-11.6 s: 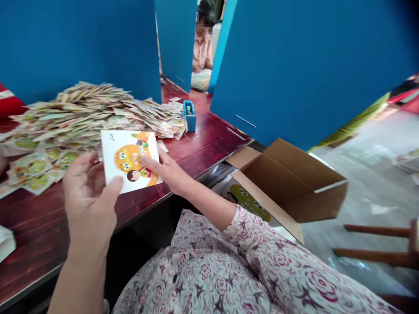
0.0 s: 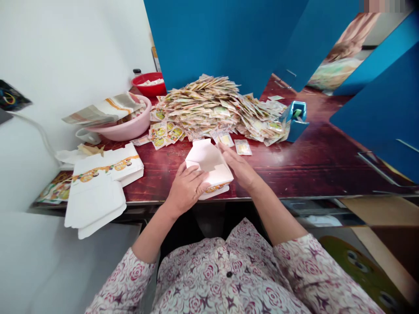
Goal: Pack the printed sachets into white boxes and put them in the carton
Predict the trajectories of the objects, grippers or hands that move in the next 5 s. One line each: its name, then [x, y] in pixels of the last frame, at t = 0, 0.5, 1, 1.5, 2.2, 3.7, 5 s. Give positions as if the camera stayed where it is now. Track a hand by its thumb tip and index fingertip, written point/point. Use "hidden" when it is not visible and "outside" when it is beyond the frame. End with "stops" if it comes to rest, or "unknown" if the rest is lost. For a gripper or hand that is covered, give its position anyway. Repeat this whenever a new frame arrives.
white folding box with open lid: [209, 168] [210, 173] [210, 174] [211, 173] [191, 158] [169, 183] [162, 163]
left hand: [206, 182]/[209, 174] [206, 180]/[188, 157] [208, 180]/[181, 154] [212, 185]/[184, 153] [157, 187]/[134, 170] [169, 163]/[171, 164] unknown

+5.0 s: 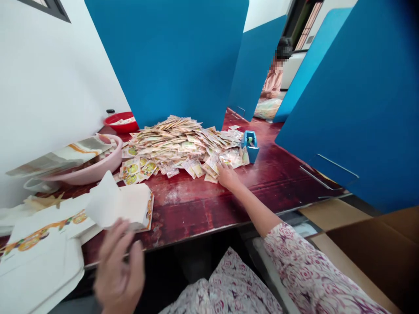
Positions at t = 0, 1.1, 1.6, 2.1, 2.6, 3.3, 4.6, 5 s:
bunch of printed sachets: [213, 166] [186, 208] [185, 211] [184, 212] [187, 215] [187, 216] [191, 217] [192, 217]
printed sachet: hidden [214, 184] [214, 184] [214, 184] [214, 184] [214, 184] [216, 183] [219, 176]
right hand: [219, 174]/[216, 164] [194, 210]/[192, 208] [192, 207]/[188, 202] [192, 203]/[188, 205] [193, 204]/[189, 205] [189, 214]/[185, 210] [209, 187]/[210, 177] [220, 183]/[220, 184]

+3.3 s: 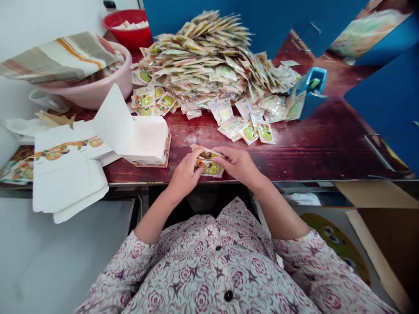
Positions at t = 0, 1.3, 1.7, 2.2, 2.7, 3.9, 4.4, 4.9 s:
printed sachet: [249, 133] [247, 133] [253, 126] [218, 159] hidden hidden hidden hidden
printed sachet: [266, 133] [266, 133] [266, 133] [266, 133] [234, 142] hidden hidden hidden
left hand: [202, 167]/[205, 152] [202, 166]/[207, 161] [204, 167]/[207, 158] [205, 169]/[208, 166] [206, 170]/[210, 165] [205, 171]/[206, 166] [206, 171]/[210, 164] [206, 173]/[211, 160]
right hand: [212, 160]/[207, 156] [238, 136]/[240, 126] [254, 134]/[251, 136] [230, 146]/[224, 150] [241, 145]/[233, 140] [219, 151]/[210, 158] [227, 127]/[222, 127] [220, 138]/[223, 140]

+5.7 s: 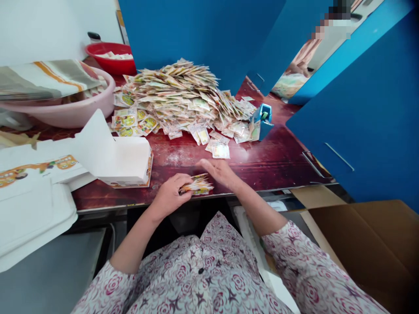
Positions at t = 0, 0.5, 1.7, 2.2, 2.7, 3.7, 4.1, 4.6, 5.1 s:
printed sachet: [204, 135] [204, 135] [204, 135] [204, 135] [204, 135] [199, 136] [201, 138] [188, 160] [186, 165]
left hand: [189, 190]/[194, 182] [189, 190]/[193, 180] [190, 191]/[194, 181] [190, 191]/[194, 177] [190, 192]/[193, 180] [190, 190]/[192, 170] [191, 190]/[189, 166] [190, 190]/[188, 164] [190, 191]/[190, 170]
right hand: [201, 159]/[197, 166] [213, 149]/[207, 146] [199, 166]/[192, 171] [214, 150]/[209, 147] [204, 150]/[201, 150] [197, 144]/[197, 133] [209, 143]/[204, 140] [195, 169]/[194, 178] [190, 161]/[186, 162]

